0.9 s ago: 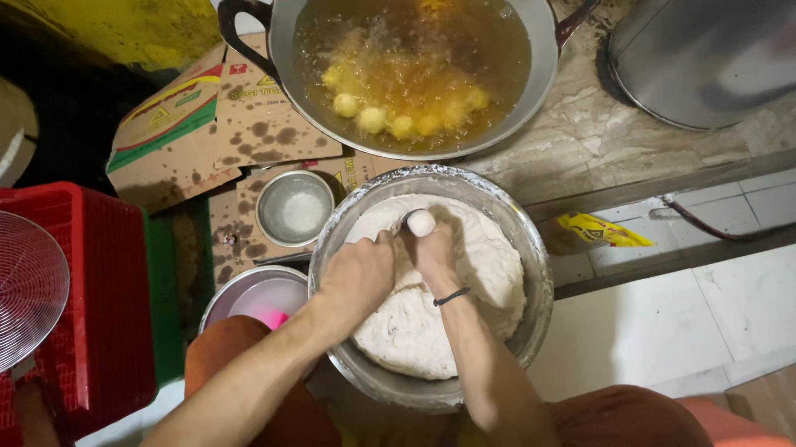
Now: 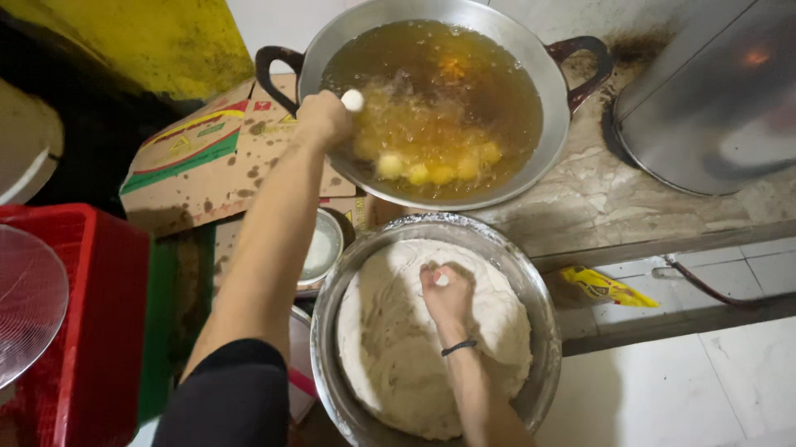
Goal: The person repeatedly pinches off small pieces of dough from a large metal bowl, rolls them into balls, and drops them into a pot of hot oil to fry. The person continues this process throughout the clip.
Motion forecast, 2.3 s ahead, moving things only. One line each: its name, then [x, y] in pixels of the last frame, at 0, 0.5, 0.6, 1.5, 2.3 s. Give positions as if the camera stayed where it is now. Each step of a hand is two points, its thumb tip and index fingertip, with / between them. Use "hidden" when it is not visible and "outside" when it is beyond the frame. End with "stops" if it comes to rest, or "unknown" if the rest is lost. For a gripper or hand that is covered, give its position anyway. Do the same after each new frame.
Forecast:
metal spoon: [345, 106] [305, 143] [282, 179] [299, 244] [392, 248]
left hand: [350, 117]/[334, 119] [285, 184]/[287, 172] [266, 216]/[267, 221] [288, 260]/[285, 265] [367, 289]/[367, 284]
right hand: [425, 268]/[431, 279] [381, 290]/[397, 255] [371, 297]/[377, 267] [410, 260]/[426, 258] [402, 271]/[414, 268]

